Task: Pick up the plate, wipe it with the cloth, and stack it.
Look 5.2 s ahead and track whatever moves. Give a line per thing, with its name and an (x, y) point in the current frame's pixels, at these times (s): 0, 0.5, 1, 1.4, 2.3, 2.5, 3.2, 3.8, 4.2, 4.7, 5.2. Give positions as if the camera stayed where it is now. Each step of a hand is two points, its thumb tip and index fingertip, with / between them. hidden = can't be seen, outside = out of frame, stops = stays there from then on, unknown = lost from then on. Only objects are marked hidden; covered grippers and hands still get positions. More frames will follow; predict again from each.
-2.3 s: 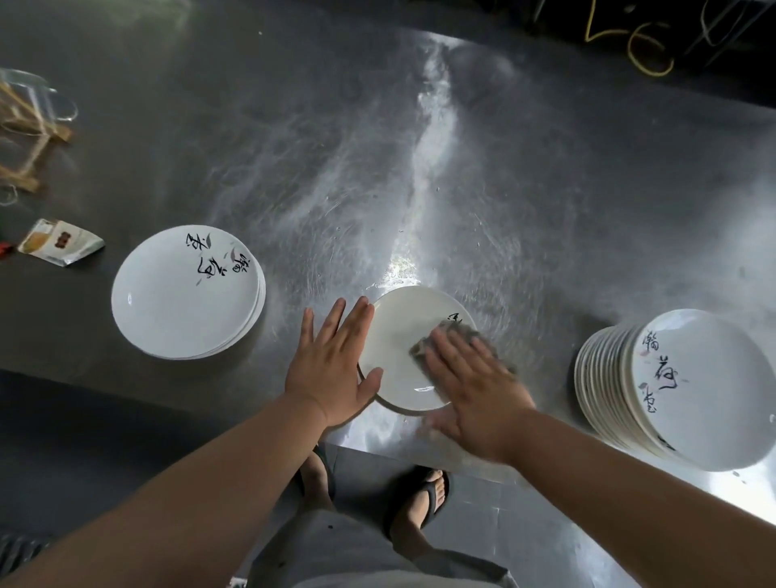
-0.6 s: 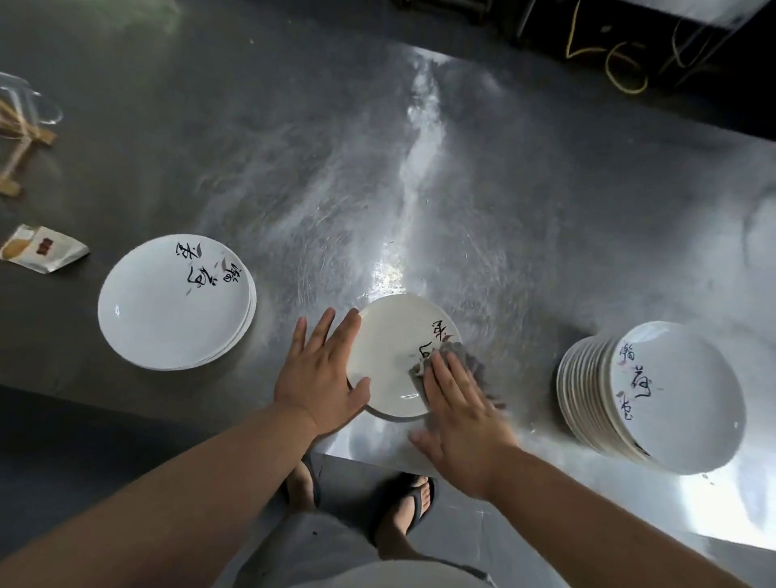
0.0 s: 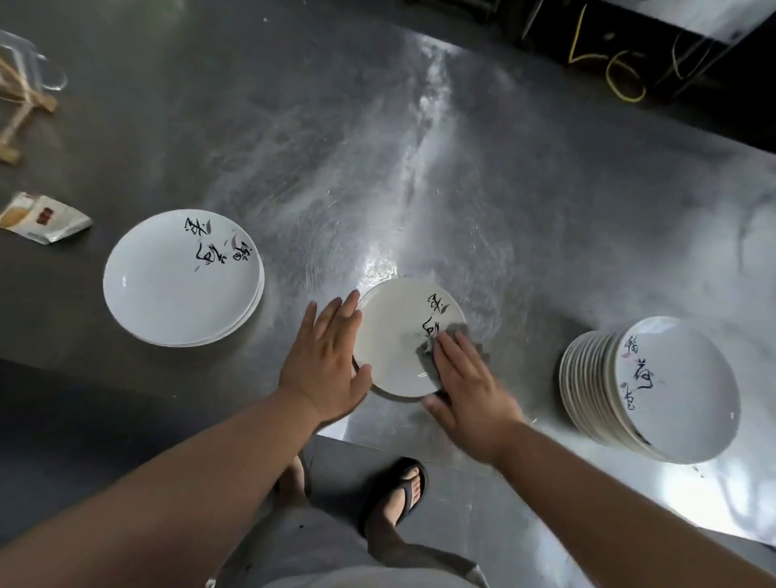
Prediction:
white plate with black calligraphy: (409, 337) (409, 327) (404, 330) (396, 316) (398, 315) (401, 312) (403, 314) (407, 300) (405, 312) (439, 319) (454, 298)
gray wiping cloth: (449, 349) (449, 348) (448, 343) (450, 301) (436, 325) (441, 320) (406, 395) (451, 360) (503, 359) (481, 260) (497, 230)
left hand: (365, 366)/(356, 320) (384, 374)/(374, 326) (387, 383)/(378, 325) (378, 363)/(377, 326) (376, 362)/(372, 330) (372, 352)/(367, 317) (380, 362)/(366, 329) (339, 251)/(362, 301) (362, 288)/(373, 274) (401, 284)/(417, 269) (412, 263)/(427, 244)
right hand: (425, 392)/(439, 336) (409, 392)/(432, 337) (419, 391)/(420, 349) (407, 342)/(422, 291) (420, 370)/(429, 324) (413, 368)/(433, 322) (414, 401)/(402, 390) (481, 299)/(461, 323) (500, 314)/(509, 312) (424, 342)/(467, 254) (445, 321)/(493, 219)

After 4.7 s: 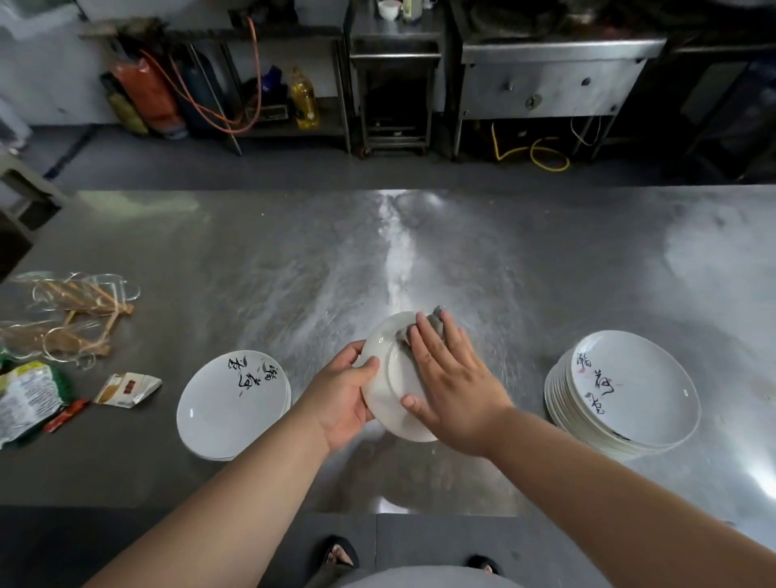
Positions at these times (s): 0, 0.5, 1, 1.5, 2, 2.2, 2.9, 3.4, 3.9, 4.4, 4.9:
white plate with black calligraphy: (412, 376) (410, 358) (413, 333) (413, 308) (433, 349) (428, 357) (398, 328) (412, 312) (431, 274) (406, 335) (417, 276)
gray wiping cloth: (423, 327) (419, 307) (431, 285) (448, 315) (423, 251) (429, 258) (464, 308) (471, 283) (505, 249) (461, 318) (491, 264)
left hand: (379, 359)/(388, 345) (376, 341)/(382, 327) (365, 320)/(372, 305) (358, 304)/(367, 286) (389, 318)/(398, 300) (386, 328)/(394, 307) (341, 310)/(350, 291) (358, 304)/(360, 288) (387, 301)/(386, 260) (362, 295)/(386, 290) (366, 274)/(402, 258)
right hand: (402, 393)/(416, 326) (403, 371)/(419, 301) (404, 370)/(420, 286) (416, 400)/(437, 317) (411, 316)/(419, 245) (403, 340)/(415, 260) (433, 360)/(466, 279) (458, 313)/(481, 251) (489, 252)/(507, 210) (438, 347)/(461, 285) (477, 272)/(492, 229)

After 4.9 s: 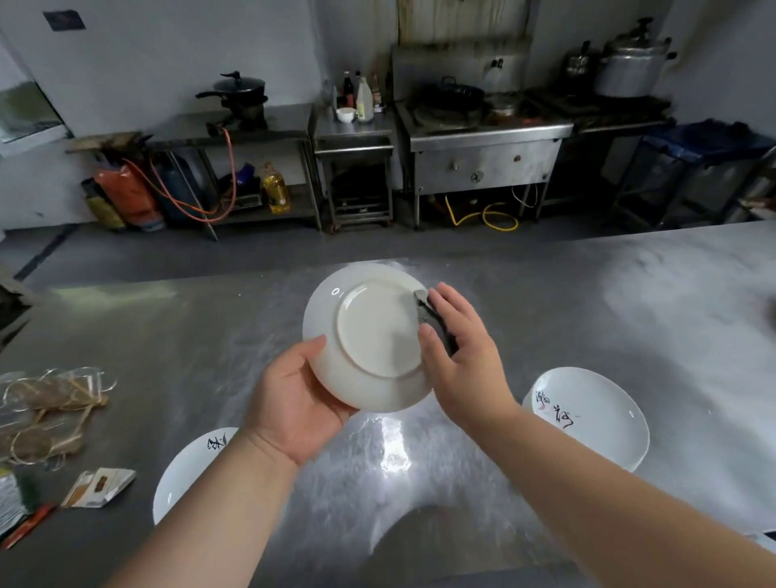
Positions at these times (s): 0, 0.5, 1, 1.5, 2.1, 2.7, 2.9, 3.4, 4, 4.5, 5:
white plate with black calligraphy: (371, 336) (364, 337) (454, 353) (602, 383) (590, 413) (590, 410) (581, 410) stops
white plate with black calligraphy: (199, 474) (199, 474) (199, 474) (199, 474) (199, 474) (199, 474) (199, 474) (231, 486) (248, 492) (366, 451) (418, 472)
gray wiping cloth: (434, 320) (420, 316) (528, 339) (715, 452) (670, 442) (652, 404) (556, 368) (281, 432) (270, 456) (414, 446) (466, 461)
left hand: (331, 339)/(361, 322) (328, 329)/(362, 325) (413, 334)/(443, 333) (545, 336)/(560, 356) (533, 391)/(526, 399) (539, 384)/(522, 373) (461, 376)/(445, 363) (165, 488)/(158, 489) (159, 499)/(153, 519) (299, 438)/(290, 453) (366, 467)/(360, 478)
right hand: (423, 328)/(432, 291) (402, 331)/(438, 287) (520, 331)/(504, 328) (668, 378)/(669, 411) (653, 433)/(646, 417) (643, 404)/(657, 401) (545, 373)/(554, 367) (274, 447)/(283, 439) (268, 460)/(272, 463) (401, 444)/(406, 445) (457, 464)/(464, 463)

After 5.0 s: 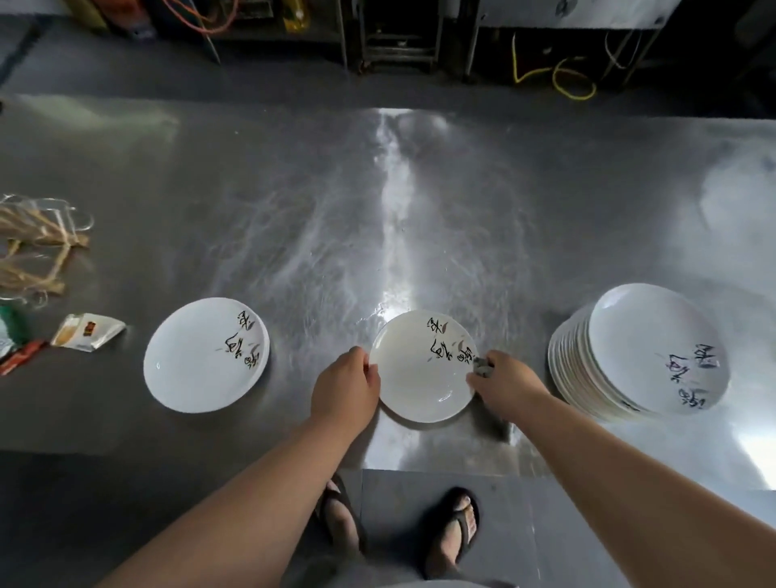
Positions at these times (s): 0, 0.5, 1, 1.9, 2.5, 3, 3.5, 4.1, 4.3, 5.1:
gray wiping cloth: (485, 373) (462, 341) (415, 322) (430, 332) (440, 386) (441, 376) (416, 311) (427, 314) (460, 341) (452, 376)
left hand: (372, 362)/(364, 372) (397, 390)/(375, 341) (401, 388)/(375, 338) (397, 388)/(372, 337) (390, 393)/(373, 340) (391, 393)/(372, 339) (392, 392)/(372, 339) (393, 388)/(369, 335) (392, 390)/(369, 336) (393, 394)/(369, 358)
right hand: (473, 375)/(482, 375) (455, 351)/(469, 331) (400, 369)/(404, 329) (411, 380)/(414, 334) (436, 441)/(428, 398) (437, 429)/(432, 392) (393, 366)/(390, 317) (410, 365)/(409, 316) (428, 396)/(440, 339) (427, 436)/(435, 381)

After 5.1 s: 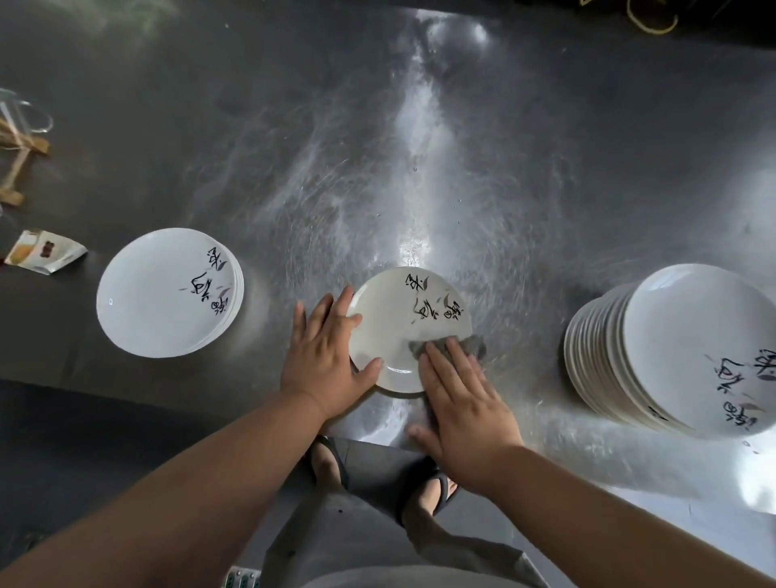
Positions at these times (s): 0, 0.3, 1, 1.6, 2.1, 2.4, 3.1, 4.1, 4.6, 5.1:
white plate with black calligraphy: (410, 330) (411, 316) (410, 314) (403, 304) (404, 304) (399, 302) (397, 301) (375, 274) (407, 248) (437, 227)
gray wiping cloth: (447, 350) (447, 278) (442, 314) (449, 327) (422, 345) (441, 311) (427, 345) (486, 350) (431, 180) (474, 184)
left hand: (378, 361)/(357, 317) (374, 357)/(364, 334) (378, 357)/(376, 332) (369, 346)/(364, 304) (379, 352)/(368, 315) (377, 353)/(371, 327) (370, 351)/(376, 329) (328, 245)/(342, 224) (347, 208)/(373, 178) (362, 193)/(385, 155)
right hand: (408, 415)/(428, 352) (431, 329)/(445, 278) (416, 368)/(431, 312) (433, 356)/(433, 327) (396, 404)/(406, 343) (400, 364)/(421, 309) (417, 374)/(405, 355) (488, 279)/(493, 289) (371, 321)/(414, 179) (379, 303)/(476, 141)

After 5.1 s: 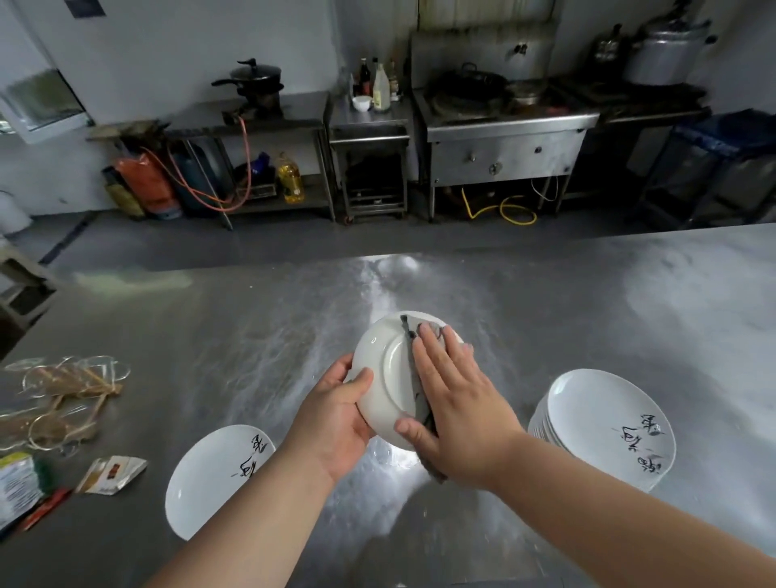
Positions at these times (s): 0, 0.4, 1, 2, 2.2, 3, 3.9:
white plate with black calligraphy: (410, 379) (412, 369) (411, 359) (430, 375) (423, 349) (423, 324) (432, 316)
gray wiping cloth: (420, 358) (433, 348) (412, 376) (434, 320) (465, 354) (453, 331) (500, 297)
left hand: (371, 372)/(377, 352) (368, 363)/(375, 343) (364, 354)/(374, 335) (379, 361)/(392, 337) (372, 339)/(387, 318) (372, 321)/(381, 300) (387, 295)/(421, 284)
right hand: (391, 420)/(416, 339) (396, 438)/(422, 353) (395, 440)/(421, 357) (410, 382)/(429, 301) (452, 329)/(481, 276) (433, 346)/(471, 285) (496, 297)/(519, 246)

